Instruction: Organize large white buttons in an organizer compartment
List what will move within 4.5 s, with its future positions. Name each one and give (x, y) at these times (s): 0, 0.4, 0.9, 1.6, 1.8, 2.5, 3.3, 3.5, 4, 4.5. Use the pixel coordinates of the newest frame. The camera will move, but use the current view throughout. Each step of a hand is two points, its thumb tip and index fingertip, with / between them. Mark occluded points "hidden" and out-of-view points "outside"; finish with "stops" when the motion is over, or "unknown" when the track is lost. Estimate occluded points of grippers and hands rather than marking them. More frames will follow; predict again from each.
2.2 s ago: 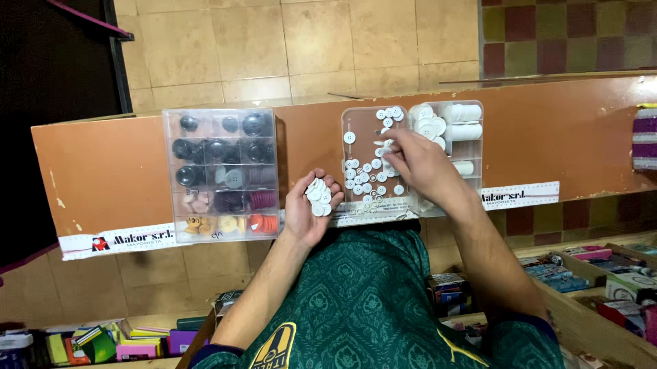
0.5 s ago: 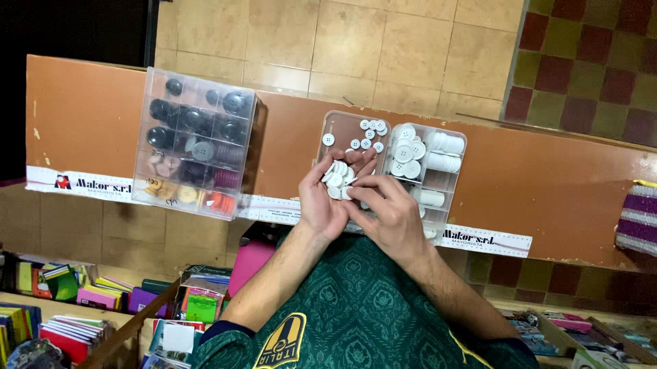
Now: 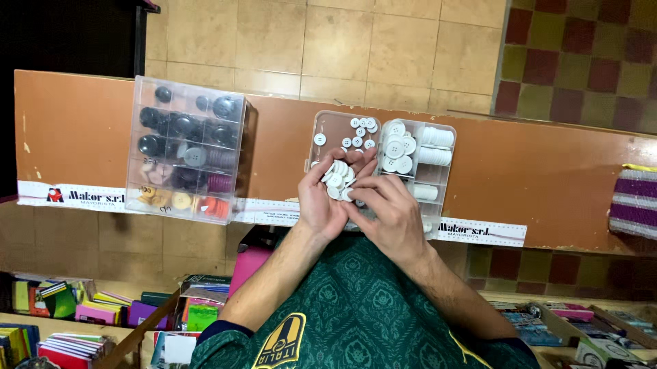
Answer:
handful of white buttons: (339, 180) (336, 181) (373, 187) (345, 183) (335, 175) (365, 193) (359, 180) (366, 182) (371, 180) (379, 183)
left hand: (331, 155)/(342, 154) (329, 157)/(339, 155) (365, 165)/(376, 162) (338, 161)/(349, 158) (330, 151)/(341, 149) (364, 164)/(375, 166) (357, 153)/(369, 155) (366, 156)/(380, 157) (372, 158)/(386, 150) (375, 157)/(391, 151)
right hand: (346, 199)/(350, 196) (345, 201)/(345, 200) (384, 208)/(384, 204) (426, 174)/(422, 176) (425, 176)/(423, 178) (376, 198)/(379, 180) (438, 182)/(434, 177) (431, 181)/(426, 178) (408, 182)/(409, 170) (390, 185)/(394, 173)

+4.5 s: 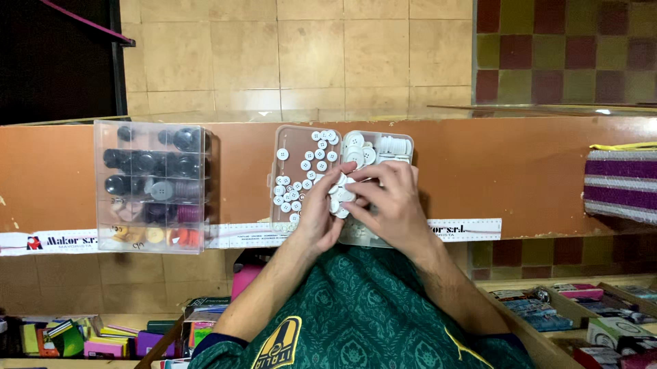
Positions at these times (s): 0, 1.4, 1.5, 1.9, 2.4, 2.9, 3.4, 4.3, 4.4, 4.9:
large white button: hidden hidden hidden hidden hidden (366, 192) (404, 177) hidden hidden hidden
large white button: hidden hidden hidden hidden hidden hidden hidden (357, 204) (377, 196) hidden
left hand: (334, 171)/(351, 163) (355, 171)/(373, 162) (355, 172)/(374, 165) (355, 172)/(375, 166) (357, 170)/(375, 162) (356, 168)/(373, 163) (343, 168)/(358, 161) stops
right hand: (344, 200)/(346, 188) (362, 188)/(366, 179) (364, 187)/(369, 180) (406, 180)/(405, 180) (365, 198)/(374, 185) (368, 197)/(367, 188) (404, 180)/(406, 176) (350, 208)/(360, 197) (370, 200)/(380, 190) (365, 208)/(376, 192)

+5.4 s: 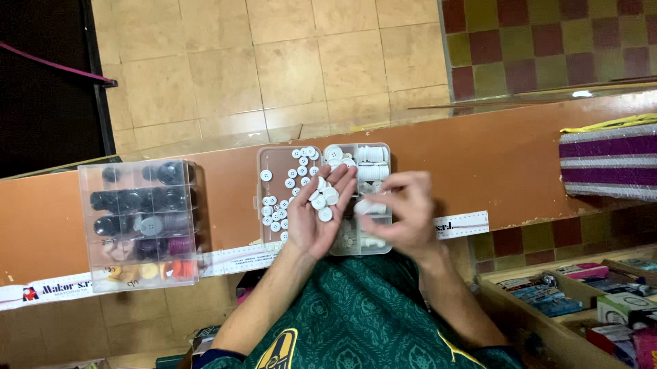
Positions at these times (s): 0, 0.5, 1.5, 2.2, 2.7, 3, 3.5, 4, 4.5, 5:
handful of white buttons: (323, 199) (329, 199) (337, 200) (338, 196) (338, 190) (339, 191) (345, 192) (350, 192) (350, 191) (339, 188)
large white button: hidden hidden hidden (341, 211) (373, 196) hidden hidden hidden hidden hidden
left hand: (318, 177)/(330, 167) (325, 177)/(338, 169) (333, 181)/(343, 171) (331, 174)/(342, 164) (331, 172)/(342, 162) (333, 173)/(345, 163) (339, 174)/(352, 164) (345, 176)/(357, 164) (344, 175)/(355, 163) (334, 172)/(343, 162)
right hand: (357, 215)/(367, 201) (350, 216)/(355, 200) (398, 188)/(400, 193) (365, 205)/(366, 195) (376, 201)/(377, 198) (379, 190)/(383, 184) (363, 204)/(368, 191) (364, 205)/(372, 190) (359, 198)/(360, 194) (384, 185)/(390, 179)

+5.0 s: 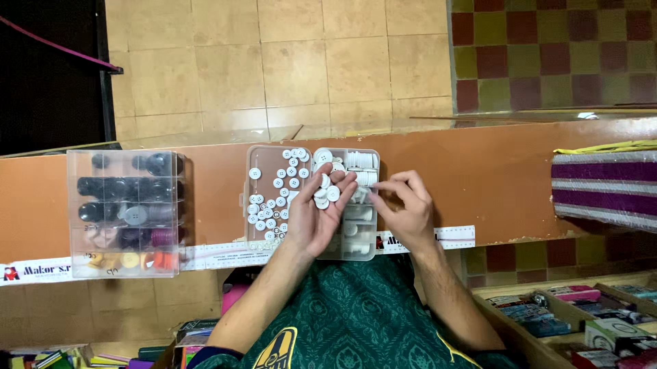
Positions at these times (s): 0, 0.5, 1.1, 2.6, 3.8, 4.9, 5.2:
handful of white buttons: (325, 192) (339, 199) (322, 196) (337, 228) (332, 212) (319, 204) (319, 205)
left hand: (321, 175)/(331, 166) (335, 181)/(351, 171) (314, 181)/(329, 169) (345, 217)/(361, 213) (333, 210)/(348, 208) (325, 207)/(338, 194) (323, 207)/(338, 194)
right hand: (370, 192)/(376, 186) (340, 203)/(344, 190) (365, 191)/(372, 189) (342, 177)/(338, 168) (370, 205)/(370, 197) (377, 218)/(377, 215) (372, 222)/(370, 213)

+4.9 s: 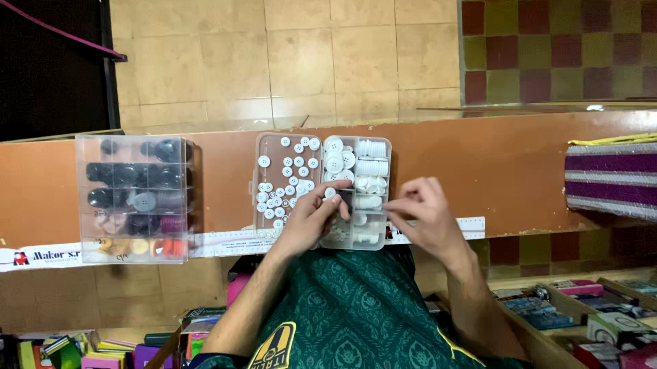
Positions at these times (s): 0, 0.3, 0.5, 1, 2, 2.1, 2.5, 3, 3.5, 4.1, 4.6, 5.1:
handful of white buttons: (331, 195) (330, 196) (332, 197) (342, 205) (342, 208) (342, 208) (341, 209) hidden hidden hidden hidden hidden
large white button: hidden hidden hidden hidden hidden hidden hidden hidden (350, 212) (377, 187) hidden hidden
left hand: (337, 198)/(350, 185) (335, 198)/(349, 185) (335, 200)/(349, 188) (347, 208)/(361, 197) (355, 216)/(364, 181) (353, 214)/(365, 191) (347, 211)/(363, 187) (361, 217)/(378, 206) (349, 218)/(358, 188) (349, 207)/(352, 193) (350, 211)/(356, 202) (349, 210)/(356, 198)
right hand: (388, 210)/(388, 207) (383, 214)/(381, 205) (381, 214)/(383, 212) (378, 194)/(376, 188) (350, 226)/(346, 211) (351, 220)/(345, 210) (372, 188)/(371, 183) (364, 207)/(360, 203) (360, 210)/(360, 198) (377, 188)/(376, 181) stops

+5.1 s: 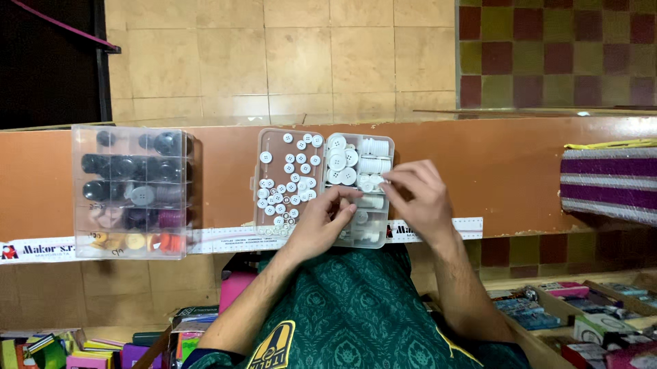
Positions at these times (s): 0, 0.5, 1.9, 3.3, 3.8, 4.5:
left hand: (353, 207)/(360, 195) (358, 215)/(371, 186) (358, 202)/(366, 189) (349, 196)/(354, 187) (343, 195)/(351, 166) (344, 214)/(364, 173)
right hand: (383, 183)/(382, 177) (381, 187)/(382, 187) (380, 191)/(377, 188) (371, 189)/(371, 184) (375, 200)/(373, 192) (364, 204)/(369, 192)

